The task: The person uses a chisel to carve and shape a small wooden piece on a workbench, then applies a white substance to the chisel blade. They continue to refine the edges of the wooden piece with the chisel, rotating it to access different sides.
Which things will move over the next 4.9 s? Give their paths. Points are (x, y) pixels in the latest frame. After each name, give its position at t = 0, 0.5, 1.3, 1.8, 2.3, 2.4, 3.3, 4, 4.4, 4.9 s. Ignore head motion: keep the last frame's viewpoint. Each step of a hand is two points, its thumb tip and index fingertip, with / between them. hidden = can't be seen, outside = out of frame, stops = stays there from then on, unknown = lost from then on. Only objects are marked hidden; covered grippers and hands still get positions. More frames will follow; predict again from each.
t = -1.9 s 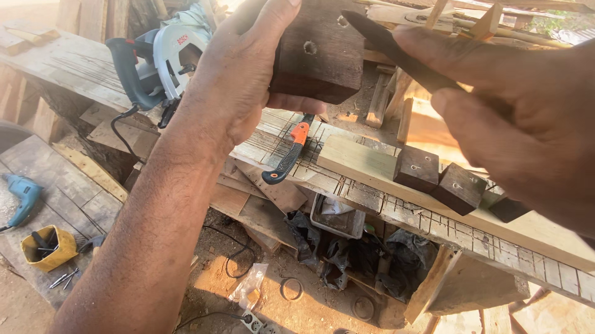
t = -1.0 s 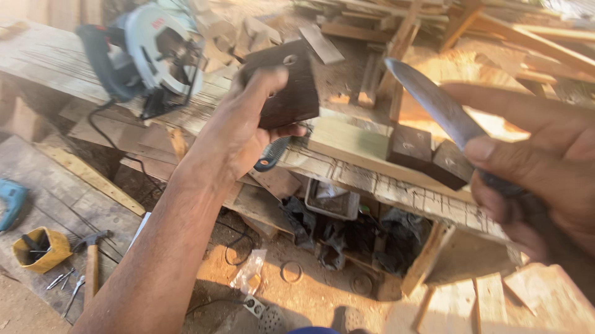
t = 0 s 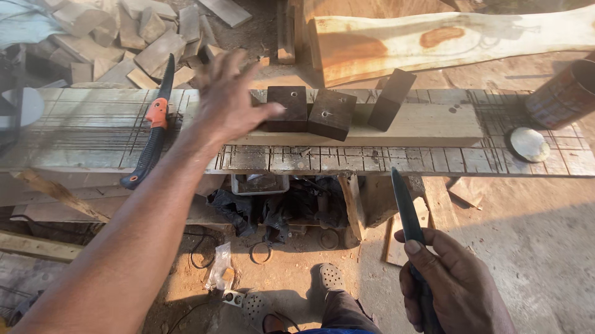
dark-handled knife: (414, 243) (495, 144) outside (45, 49) outside outside outside hidden hidden outside
dark wooden block with two holes: (220, 108) (239, 111) stops
dark wooden block with two holes: (332, 114) (354, 75) outside outside outside outside outside outside outside outside
left hand: (276, 116)/(255, 69) (349, 115)/(347, 45) unknown
right hand: (411, 237)/(404, 242) (474, 136)/(457, 139) outside outside unknown

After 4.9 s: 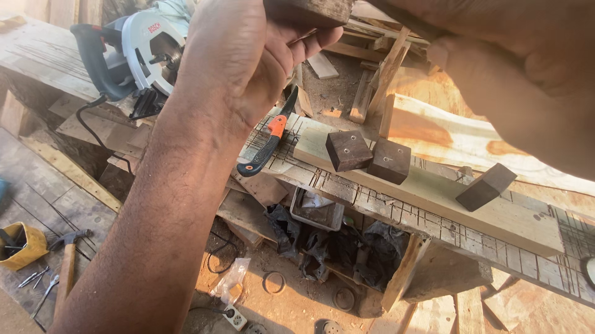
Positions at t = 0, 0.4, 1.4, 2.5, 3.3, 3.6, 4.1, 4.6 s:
dark-handled knife: (418, 25) (416, 28) (411, 37) (430, 97) (445, 84) (421, 75) (457, 86) (444, 82)
dark wooden block with two holes: (309, 10) (320, 11) (315, 6) (306, 15) (310, 23) (296, 21) (317, 32) (314, 38)
left hand: outside outside outside outside outside outside/(314, 5) outside/(319, 17) outside/(312, 23)
right hand: (443, 54)/(420, 35) (425, 40)/(401, 40) (433, 60)/outside (399, 88)/(358, 22) (440, 88)/(426, 41) (438, 87)/(416, 83) (494, 90)/(487, 76) (474, 91)/(466, 80)

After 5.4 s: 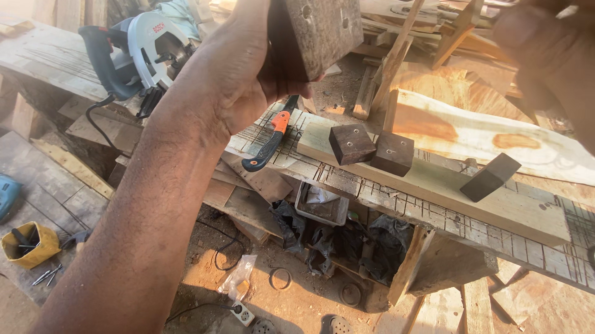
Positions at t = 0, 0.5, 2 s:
dark-handled knife: (444, 68) (447, 69) (459, 29)
dark wooden block with two holes: (316, 32) (323, 31) (329, 32)
right hand: (478, 71)/(479, 68) (468, 72)/(470, 83) (469, 58)/(471, 53)

